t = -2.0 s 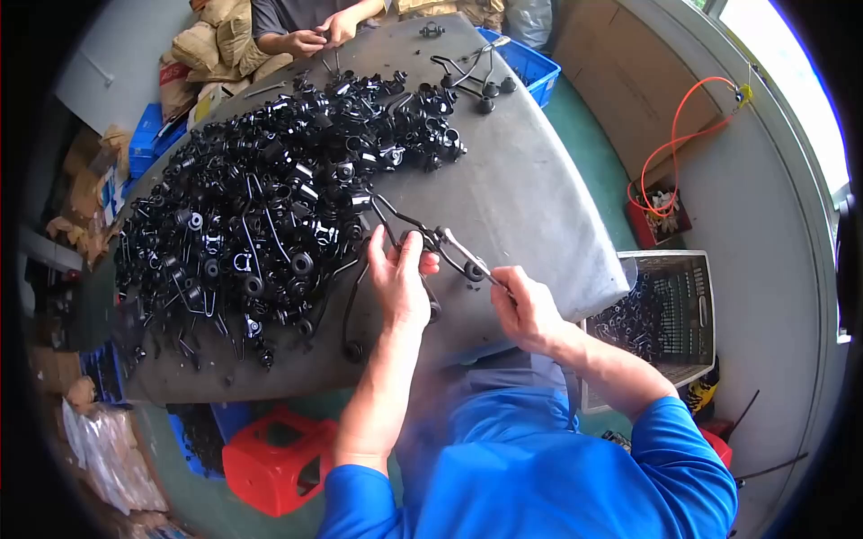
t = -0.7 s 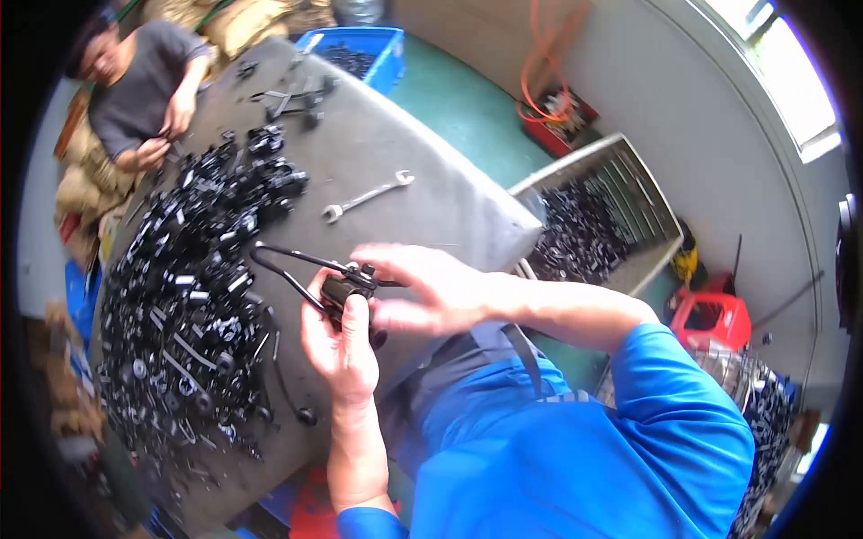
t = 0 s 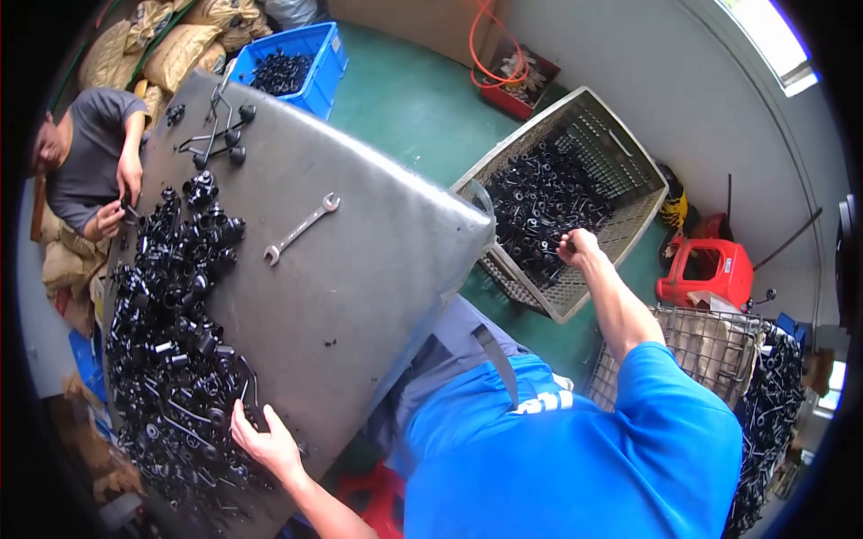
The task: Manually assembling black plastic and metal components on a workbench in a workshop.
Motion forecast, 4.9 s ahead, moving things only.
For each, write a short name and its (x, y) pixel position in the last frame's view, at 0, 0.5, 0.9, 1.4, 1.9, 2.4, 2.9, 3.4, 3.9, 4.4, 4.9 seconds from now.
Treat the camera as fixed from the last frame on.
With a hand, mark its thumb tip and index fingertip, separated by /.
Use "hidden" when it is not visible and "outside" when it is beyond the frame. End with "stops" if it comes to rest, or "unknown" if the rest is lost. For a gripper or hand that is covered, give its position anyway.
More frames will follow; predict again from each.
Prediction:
silver open-end wrench: (302, 229) (302, 229) (302, 229) (317, 184) (311, 194) stops
black V-shaped wire frame: (254, 402) (262, 374) (216, 405) stops
black metal clamp with bolt: hidden hidden (225, 239) (223, 233) (256, 249) (289, 286) (285, 288) (280, 295) (283, 292) (287, 292) (291, 293)
left hand: (264, 411)/(236, 401) (289, 345)/(251, 336) (238, 277)/(211, 274) (242, 240)/(221, 247) (268, 251)/(249, 240) (292, 273)/(268, 261) (289, 279)/(262, 267) (284, 287)/(256, 275) (288, 284)/(258, 274) (288, 284)/(260, 273) (301, 284)/(266, 273)
right hand: (569, 232)/(567, 229) (555, 98)/(550, 90) (333, 217)/(311, 197) (338, 197)/(338, 190) (328, 211)/(319, 202) (306, 259)/(317, 267) (315, 275)/(309, 266) (305, 273)/(302, 270) (313, 266)/(310, 265) (315, 267)/(311, 263) (332, 290)/(305, 261)

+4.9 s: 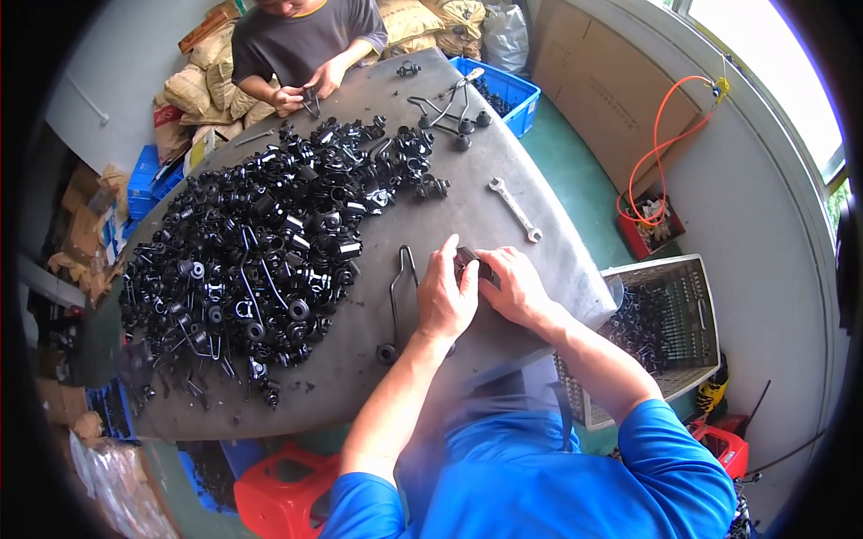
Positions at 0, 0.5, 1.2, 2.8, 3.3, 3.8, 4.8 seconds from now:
black V-shaped wire frame: (402, 296) (412, 299) (452, 303) (448, 304) (456, 303) stops
black metal clamp with bolt: (468, 265) (470, 301) (464, 287) (438, 296) (448, 294) stops
small black clamp plate: hidden (492, 264) (492, 264) (492, 264) (493, 263) (500, 268) (467, 298)
left hand: (474, 265)/(456, 238) (443, 288)/(422, 257) (437, 297)/(424, 276) (430, 313)/(426, 297) (432, 293)/(427, 275) (439, 295)/(431, 274) (451, 298)/(434, 279)
right hand: (480, 287)/(477, 253) (473, 317)/(462, 290) (466, 302)/(459, 274) (448, 310)/(436, 298) (482, 276)/(478, 244) (502, 279)/(500, 269) (469, 290)/(477, 291)

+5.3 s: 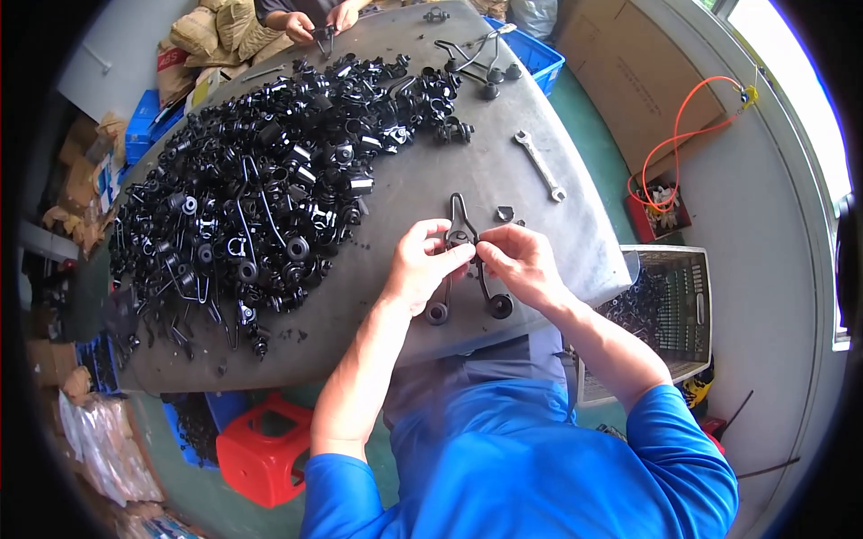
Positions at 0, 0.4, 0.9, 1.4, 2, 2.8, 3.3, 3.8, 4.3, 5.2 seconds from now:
silver open-end wrench: (539, 166) (539, 166) (539, 166) (539, 166) (539, 166) (539, 166) (539, 166) (539, 166) (533, 177) (471, 229)
black V-shaped wire frame: (465, 255) (462, 253) (470, 254) (467, 255) (469, 255) (476, 255) (472, 256) (464, 252) (451, 246) (427, 230)
black metal clamp with bolt: (460, 243) (457, 240) (456, 246) (450, 246) (456, 249) (468, 251) (465, 252) (460, 251) (448, 242) (423, 232)
small black clamp cap: (504, 213) (502, 213) (472, 249) (465, 245) (471, 250) (481, 253) (479, 254) (474, 252) (462, 243) hidden
small black nut: (520, 222) (520, 222) (520, 222) (520, 222) (478, 248) (490, 253) (490, 253) (480, 249) (469, 239) hidden
left hand: (468, 248)/(452, 227) (461, 244)/(450, 226) (443, 211)/(460, 222) (426, 211)/(462, 223) (434, 214)/(460, 224) (455, 215)/(467, 225) (447, 217)/(463, 226) (445, 217)/(458, 220) (446, 227)/(448, 224) (397, 212)/(414, 214)
right hand: (481, 249)/(482, 241) (504, 220)/(498, 207) (484, 258)/(482, 244) (479, 263)/(471, 250) (486, 260)/(483, 250) (494, 248)/(498, 254) (493, 245)/(501, 263) (482, 236)/(493, 252) (552, 199)/(555, 188) (487, 248)/(491, 245)

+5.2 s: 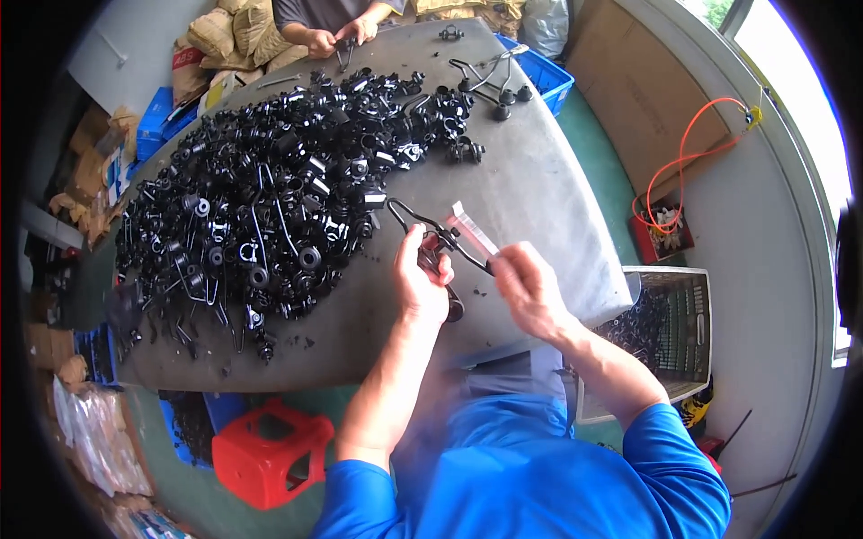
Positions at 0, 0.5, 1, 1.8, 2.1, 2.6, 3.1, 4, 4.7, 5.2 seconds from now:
silver open-end wrench: (481, 245) (484, 255) (496, 260) (533, 264) (531, 207) (536, 213) stops
black V-shaped wire frame: (438, 244) (432, 238) (432, 227) (477, 252) (479, 243) (709, 257) (621, 377) hidden hidden hidden
black metal clamp with bolt: (434, 245) (432, 241) (435, 240) (474, 284) (484, 264) (712, 262) (621, 378) hidden hidden hidden
black V-shaped wire frame: (479, 84) (479, 84) (479, 84) (479, 84) (479, 84) (479, 84) (479, 84) (517, 125) (520, 211) (527, 218)
black V-shaped wire frame: (500, 74) (500, 74) (500, 74) (500, 74) (500, 74) (500, 74) (500, 74) (510, 120) (503, 202) (431, 197)
left hand: (410, 225)/(426, 228) (425, 227)/(424, 223) (452, 231)/(431, 213) (501, 305)/(471, 244) (501, 273)/(477, 230) (510, 191)/(497, 154) (513, 122)/(508, 87) (473, 126)/(466, 120) (503, 242)/(488, 229) (388, 230)/(377, 214)
right hand: (496, 264)/(500, 261) (502, 289)/(502, 275) (516, 287)/(519, 280) (548, 214)/(539, 220) (544, 233)/(546, 212) (717, 274)/(703, 260) (631, 358)/(630, 364) (663, 275)/(663, 270) (519, 240)/(512, 244) (523, 254)/(517, 259)

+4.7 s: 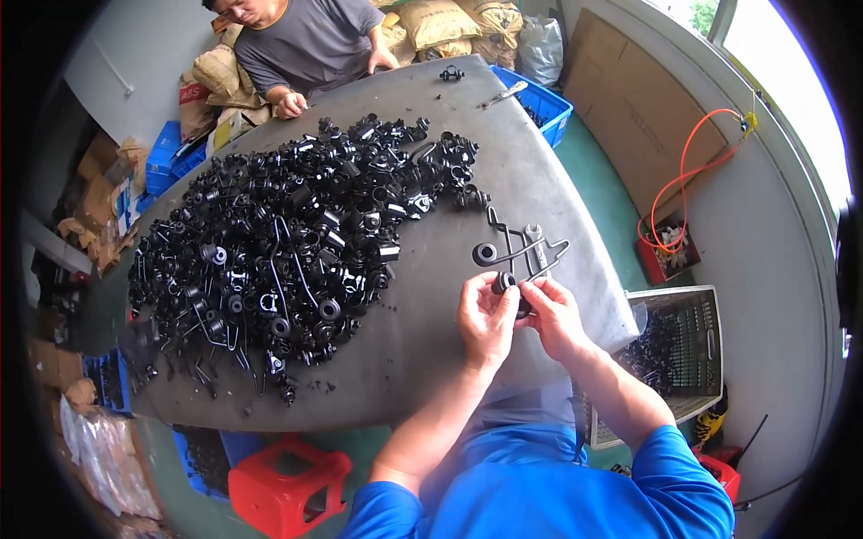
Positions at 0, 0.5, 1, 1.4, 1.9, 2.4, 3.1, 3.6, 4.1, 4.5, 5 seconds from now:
black metal clamp with bolt: (471, 198) (471, 198) (471, 198) (472, 201) (488, 244) (495, 259) (485, 299) (485, 302) (486, 298) (487, 295) (497, 282)
black V-shaped wire frame: (526, 259) (532, 269) (469, 303) (463, 300) (438, 309) stops
black V-shaped wire frame: (510, 249) (442, 250) (335, 245) stops
left hand: (511, 289)/(497, 277) (403, 285)/(392, 270) (319, 315)/(295, 303) (494, 350)/(465, 322) (487, 316)/(458, 279) (499, 304)/(467, 275) (489, 292)/(475, 274) (491, 294)/(478, 277) (490, 286)/(478, 272) (493, 281)/(483, 268) (510, 277)/(492, 255)
right hand: (527, 285)/(520, 289) (530, 301)/(525, 305) (488, 252)/(487, 234) (477, 215)/(486, 200) (502, 250)/(505, 233) (505, 266)/(513, 253) (506, 297)/(503, 296) (509, 297)/(505, 296) (511, 291)/(505, 292) (512, 292)/(507, 289) (528, 292)/(518, 271)

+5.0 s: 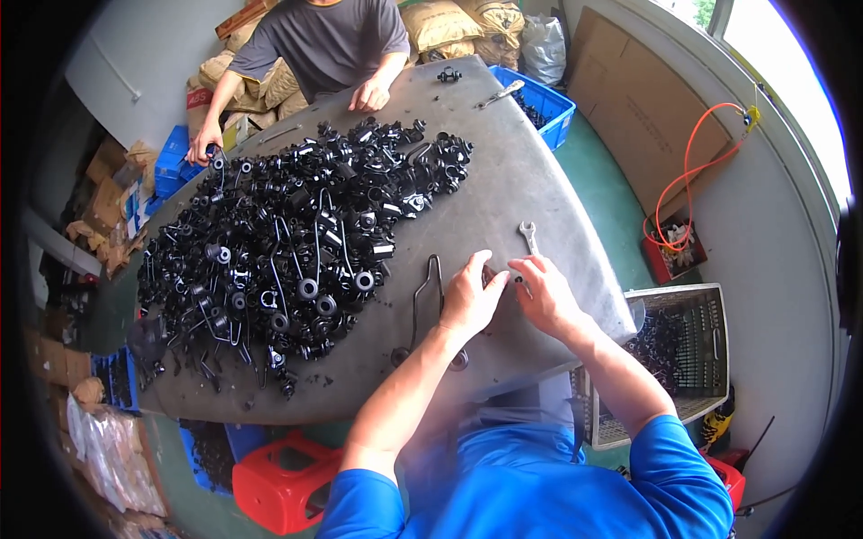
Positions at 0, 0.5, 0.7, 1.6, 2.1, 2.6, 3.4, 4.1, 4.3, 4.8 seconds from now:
black metal clamp with bolt: (491, 279) (489, 321) (484, 291) (476, 297) (475, 296) (455, 316) (465, 305) stops
black V-shaped wire frame: (429, 305) (436, 303) (433, 308) (456, 318) (454, 321) (458, 318) (465, 312) stops
small black clamp plate: (518, 280) (503, 282) (503, 282) (503, 282) (503, 282) (503, 282) (498, 281) (485, 308) stops
left hand: (503, 274)/(486, 252) (453, 299)/(431, 265) (430, 310)/(420, 291) (454, 300)/(457, 280) (458, 299)/(457, 284) (451, 326)/(453, 303) (451, 301)/(451, 283) (454, 304)/(453, 284) (465, 307)/(458, 286) (475, 308)/(462, 289)
right hand: (522, 289)/(511, 268) (496, 335)/(489, 306) (487, 306)/(486, 277) (480, 310)/(476, 286) (463, 314)/(465, 284) (459, 332)/(461, 306) (506, 292)/(499, 280) (492, 315)/(484, 296) (491, 317)/(483, 295) (505, 286)/(496, 268)

